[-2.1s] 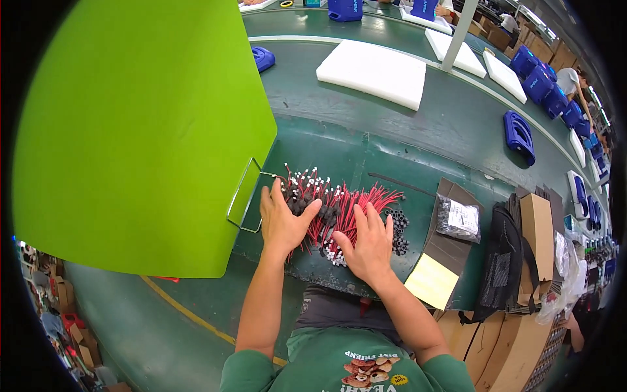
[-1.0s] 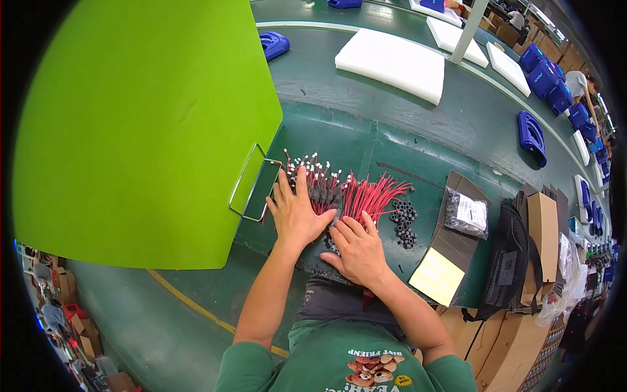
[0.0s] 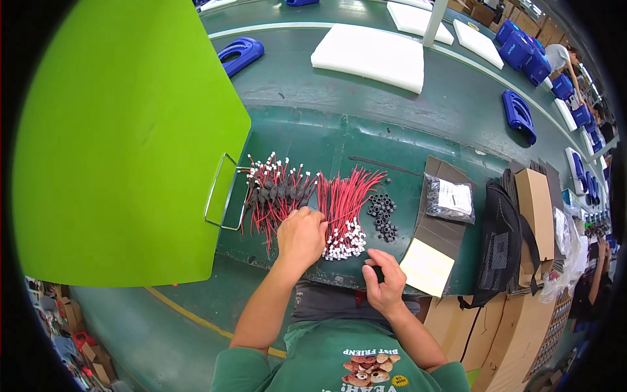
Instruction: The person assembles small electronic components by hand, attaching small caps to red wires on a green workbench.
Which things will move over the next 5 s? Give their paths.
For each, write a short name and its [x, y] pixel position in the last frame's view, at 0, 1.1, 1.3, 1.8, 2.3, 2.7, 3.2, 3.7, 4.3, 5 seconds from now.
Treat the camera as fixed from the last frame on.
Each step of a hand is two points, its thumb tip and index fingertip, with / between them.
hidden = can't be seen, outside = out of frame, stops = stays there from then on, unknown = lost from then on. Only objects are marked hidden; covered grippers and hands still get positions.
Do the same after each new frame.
red and black wire with white connector: hidden [432, 249] [429, 262] [429, 275] [404, 289] [391, 279] stops
small black ferrite ring: [388, 180] [388, 180] [391, 184] [392, 218] [390, 263] [376, 254] [394, 264] [388, 252] [388, 256] [387, 260]
left hand: [325, 222]/[321, 219] [400, 246]/[398, 243] [389, 188]/[393, 181] [403, 213]/[409, 211] [382, 261]/[393, 255] [372, 258]/[380, 252] [388, 260]/[395, 261] [380, 250]/[388, 247] [387, 268]/[395, 264] [375, 257]/[388, 253]
right hand: [365, 266]/[372, 251] [431, 250]/[428, 237] [434, 255]/[428, 244] [428, 271]/[423, 264] [402, 283]/[401, 283] [389, 289]/[385, 280] [411, 276]/[408, 260] [395, 287]/[394, 280] [393, 287]/[385, 271] [394, 280]/[388, 276]

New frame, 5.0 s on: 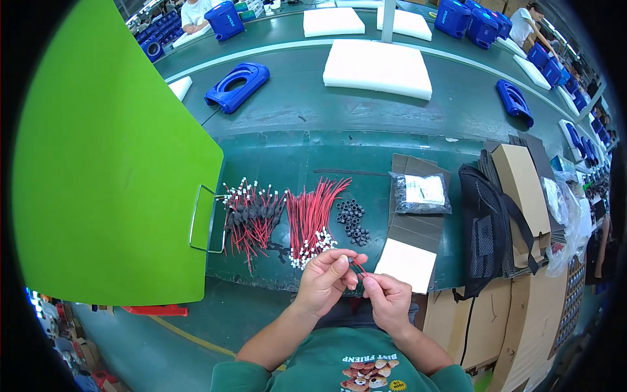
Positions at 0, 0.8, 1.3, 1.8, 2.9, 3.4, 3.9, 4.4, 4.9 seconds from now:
small black ferrite ring: [351, 260] [347, 257] [345, 258] [347, 260] hidden [360, 283] [350, 271] stops
left hand: [340, 258]/[352, 253] [338, 255]/[349, 248] [337, 257]/[348, 248] [342, 258]/[352, 250] [363, 283]/[368, 287] [354, 281]/[359, 283] [342, 268]/[347, 269] [345, 267]/[347, 268] [347, 269]/[353, 264]
right hand: [367, 278]/[362, 276] [364, 284]/[364, 278] [365, 282]/[366, 275] [362, 283]/[364, 275] [384, 262]/[376, 258] [393, 256]/[387, 251] [370, 284]/[374, 281] [361, 282]/[366, 281] [360, 278]/[366, 274]

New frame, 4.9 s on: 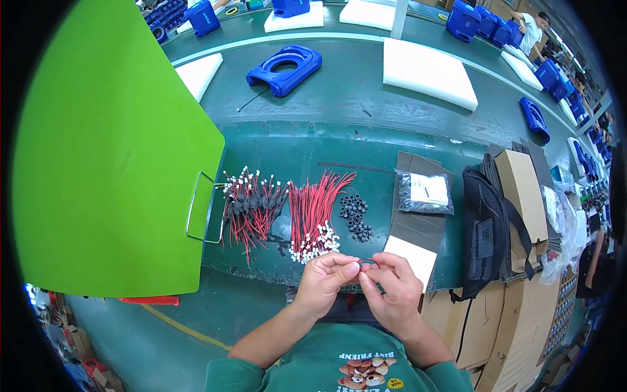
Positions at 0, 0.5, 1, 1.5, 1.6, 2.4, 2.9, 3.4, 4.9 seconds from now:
red and black wire with white connector: [364, 265] [358, 268] [357, 267] [357, 269] [355, 272] [363, 294] [371, 303] [384, 267] [383, 252]
small black ferrite ring: [360, 265] [356, 267] [357, 266] [358, 268] [355, 271] hidden hidden [383, 269] [383, 250]
left hand: [352, 264]/[357, 260] [347, 263]/[357, 261] [347, 264]/[357, 264] [349, 266]/[358, 264] [349, 266]/[357, 267] [362, 294]/[369, 298] [368, 310]/[363, 312] [364, 263]/[373, 269] [385, 254]/[389, 255]
right hand: [364, 274]/[370, 271] [361, 280]/[367, 269] [362, 279]/[367, 270] [359, 279]/[365, 276] [359, 281]/[365, 274] [378, 267]/[368, 272] [382, 277]/[378, 286] [381, 298]/[385, 291] [401, 231]/[404, 232]

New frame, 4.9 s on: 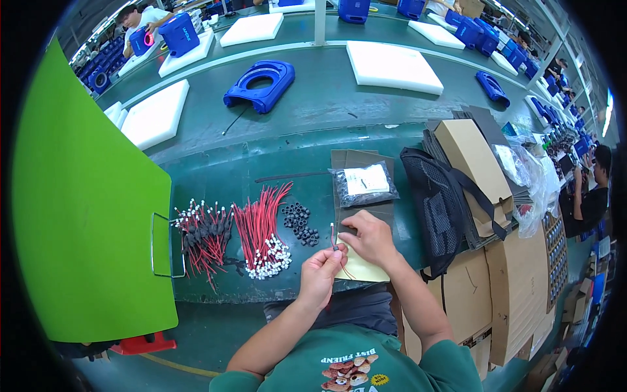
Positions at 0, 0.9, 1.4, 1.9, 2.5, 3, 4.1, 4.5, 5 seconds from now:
red and black wire with white connector: [336, 251] [333, 263] [309, 261] [315, 275] [294, 274] [291, 280] [303, 277] [312, 275] [310, 270]
small black ferrite ring: [336, 249] [332, 261] [309, 260] [316, 274] hidden hidden hidden hidden hidden
dark gray foam tape strip: [357, 218] [369, 250] [349, 293] [330, 286] [314, 277] [308, 282] [309, 276] [313, 274] [310, 268]
left hand: [338, 252]/[343, 252] [332, 268]/[337, 264] [309, 263]/[313, 256] [305, 282]/[317, 270] [296, 279]/[300, 271] [288, 283]/[292, 285] [301, 272]/[304, 264] [312, 273]/[306, 256] [301, 268]/[303, 259]
right hand: [349, 226]/[353, 227] [383, 241]/[386, 244] [339, 277]/[337, 328] [316, 281]/[334, 337] [314, 274]/[308, 331] [317, 281]/[314, 274] [318, 269]/[317, 263] stops

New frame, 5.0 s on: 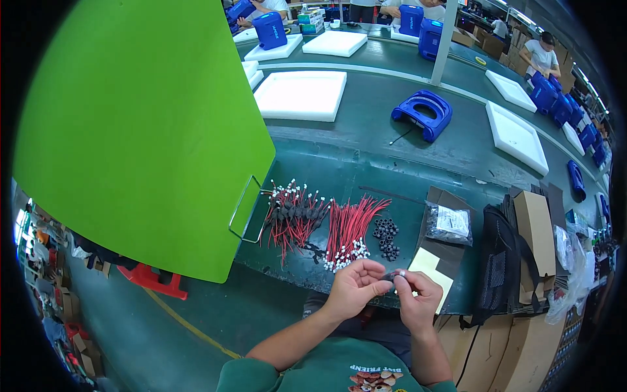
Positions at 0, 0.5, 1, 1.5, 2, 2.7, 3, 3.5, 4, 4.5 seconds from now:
red and black wire with white connector: [389, 279] [387, 278] [389, 288] [391, 295] [388, 290] [383, 290] [350, 280] [276, 212] hidden hidden
dark gray foam tape strip: [390, 277] [387, 278] [389, 288] [391, 295] [389, 289] [384, 289] [336, 257] [277, 213] hidden hidden
left hand: [383, 274]/[385, 268] [386, 281]/[384, 275] [382, 284]/[385, 295] [382, 289]/[385, 306] [388, 292]/[389, 295] [381, 286]/[386, 301] [351, 263]/[357, 271] [272, 210]/[271, 209] [297, 234]/[296, 231] [351, 244]/[343, 243]
right hand: [398, 278]/[398, 271] [397, 278]/[397, 268] [392, 285]/[389, 272] [397, 293]/[390, 280] [393, 285]/[390, 278] [388, 285]/[387, 286] [384, 278]/[382, 275] [393, 281]/[393, 273] [406, 262]/[408, 259] [390, 278]/[394, 274]

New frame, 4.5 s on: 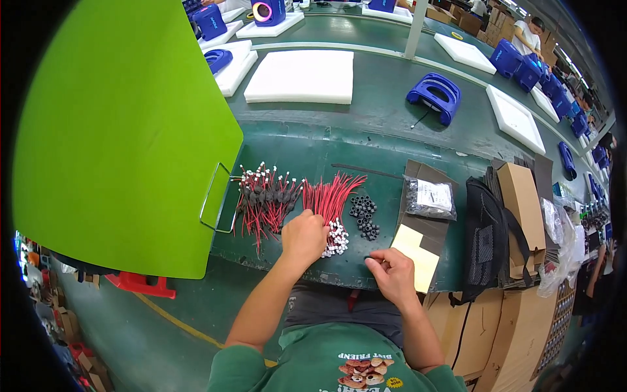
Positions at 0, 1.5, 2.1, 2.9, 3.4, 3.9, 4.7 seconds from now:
red and black wire with white connector: hidden [405, 268] [395, 281] [392, 283] [391, 281] [419, 257] [411, 274]
left hand: [328, 227]/[319, 225] [378, 233]/[375, 227] [381, 244]/[386, 239] [379, 250]/[386, 246] [374, 253]/[380, 248] [368, 188]/[369, 191] [378, 112]/[373, 113]
right hand: [372, 260]/[376, 255] [405, 263]/[400, 260] [395, 274]/[389, 275] [388, 274]/[383, 277] [387, 272]/[382, 276] [422, 241]/[415, 248] [408, 267]/[408, 269]

